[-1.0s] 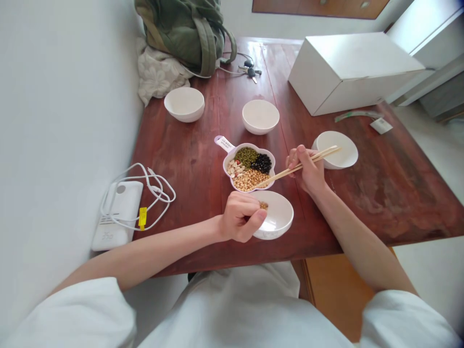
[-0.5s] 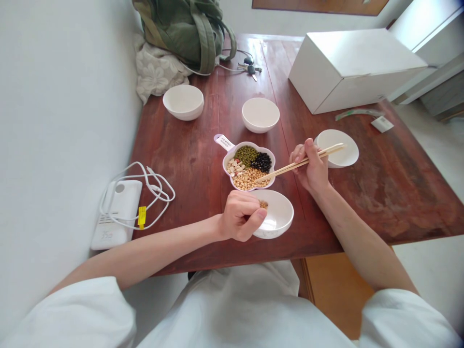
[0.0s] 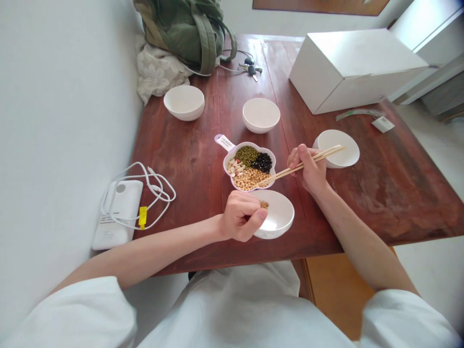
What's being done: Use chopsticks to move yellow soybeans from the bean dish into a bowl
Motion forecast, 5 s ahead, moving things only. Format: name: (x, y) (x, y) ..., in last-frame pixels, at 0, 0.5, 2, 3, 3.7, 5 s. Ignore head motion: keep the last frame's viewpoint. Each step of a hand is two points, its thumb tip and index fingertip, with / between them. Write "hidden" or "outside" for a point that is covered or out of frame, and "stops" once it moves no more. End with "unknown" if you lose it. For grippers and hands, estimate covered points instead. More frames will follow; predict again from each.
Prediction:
right hand: (301, 145)/(292, 169) (313, 140)/(301, 165) (319, 137)/(305, 165) (309, 142)/(299, 168) (306, 144)/(294, 168) (307, 144)/(294, 168)

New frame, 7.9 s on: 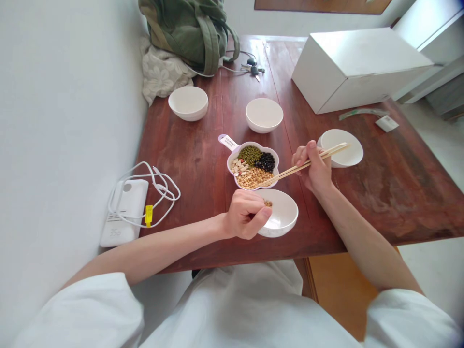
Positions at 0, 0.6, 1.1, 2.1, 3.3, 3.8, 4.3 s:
pair of wooden chopsticks: (302, 165) (302, 168) (304, 165) (310, 162) (286, 185) (283, 181) (285, 178)
white bowl with soybeans: (275, 213) (275, 213) (275, 213) (274, 213) (278, 230) (278, 226) (281, 238)
left hand: (273, 212)/(249, 223) (272, 212)/(250, 223) (271, 212)/(250, 223) (272, 213)/(248, 223) (280, 257)/(257, 249) (279, 245)/(256, 240) (284, 268)/(261, 256)
right hand: (314, 141)/(301, 167) (307, 146)/(297, 170) (311, 144)/(298, 169) (328, 134)/(311, 162) (271, 191)/(276, 185) (268, 186)/(275, 180) (273, 186)/(274, 178)

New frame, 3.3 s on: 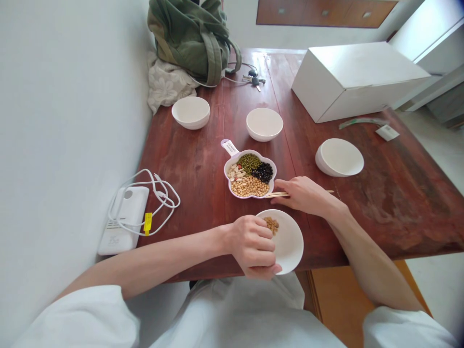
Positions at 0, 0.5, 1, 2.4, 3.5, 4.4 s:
pair of wooden chopsticks: (286, 194) (283, 190) (286, 187) (285, 184) (289, 182) (301, 189)
flower-shaped bean dish with handle: (250, 174) (249, 175) (250, 174) (247, 174) (256, 179) (258, 180)
left hand: (280, 270)/(257, 261) (279, 257)/(255, 252) (285, 283)/(260, 269) (282, 264)/(257, 259) (277, 247)/(252, 246) (277, 247)/(253, 247)
right hand: (272, 200)/(276, 193) (269, 194)/(276, 189) (273, 195)/(274, 187) (273, 191)/(281, 193) (271, 185)/(285, 191) (284, 187)/(282, 195)

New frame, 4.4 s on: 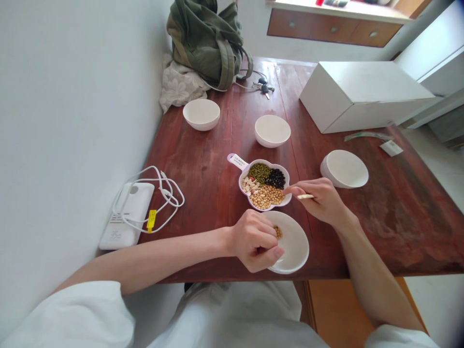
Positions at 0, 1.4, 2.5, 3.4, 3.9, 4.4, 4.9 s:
pair of wooden chopsticks: (307, 196) (332, 183) (320, 183) (313, 182) (309, 183) (304, 183) (302, 181)
white bowl with soybeans: (283, 242) (283, 241) (284, 242) (280, 245) (279, 243) (278, 239) (274, 236)
left hand: (281, 253)/(257, 251) (282, 250)/(255, 248) (282, 242)/(254, 244) (281, 284)/(247, 247) (260, 289)/(247, 237) (262, 242)/(250, 230) (262, 269)/(250, 226)
right hand: (290, 193)/(287, 201) (353, 161)/(326, 192) (346, 158)/(317, 183) (331, 157)/(314, 183) (326, 159)/(307, 184) (322, 160)/(301, 182) (317, 159)/(298, 179)

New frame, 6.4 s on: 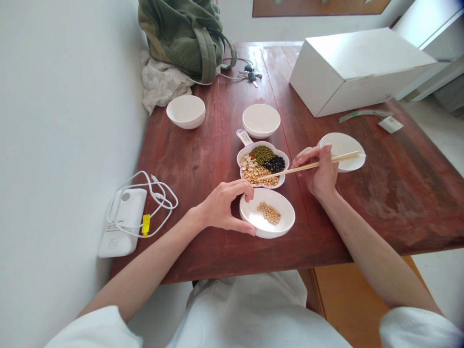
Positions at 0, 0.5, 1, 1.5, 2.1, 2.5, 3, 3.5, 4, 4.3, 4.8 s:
pair of wooden chopsticks: (306, 167) (301, 166) (298, 166) (292, 169) stops
right hand: (330, 144)/(301, 165) (323, 150)/(298, 167) (308, 157)/(291, 167) (296, 158)/(285, 170) (296, 157)/(285, 169) stops

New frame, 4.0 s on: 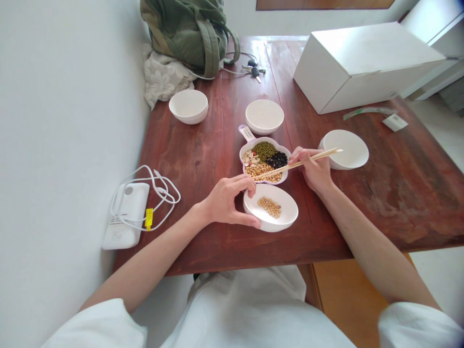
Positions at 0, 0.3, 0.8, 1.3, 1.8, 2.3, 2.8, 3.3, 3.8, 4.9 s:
pair of wooden chopsticks: (295, 164) (295, 165) (296, 164) (301, 163) (302, 161) (305, 162) (306, 162) (308, 162) (306, 162) (301, 163)
white bowl with soybeans: (270, 207) (270, 207) (270, 206) (270, 207) (271, 206) (271, 212) (282, 227) stops
left hand: (261, 232)/(249, 200) (261, 231)/(245, 200) (261, 232)/(246, 200) (259, 232)/(246, 200) (259, 232)/(246, 199) (259, 241)/(253, 201) (265, 254)/(260, 217) (248, 195)/(248, 189) (248, 191)/(246, 188) (266, 214)/(269, 205)
right hand: (300, 151)/(291, 165) (301, 151)/(291, 165) (301, 151)/(291, 164) (320, 142)/(304, 162) (320, 141)/(304, 161) (336, 134)/(311, 160) (332, 134)/(312, 160) (337, 132)/(314, 160) (334, 135)/(311, 161) (325, 139)/(304, 162)

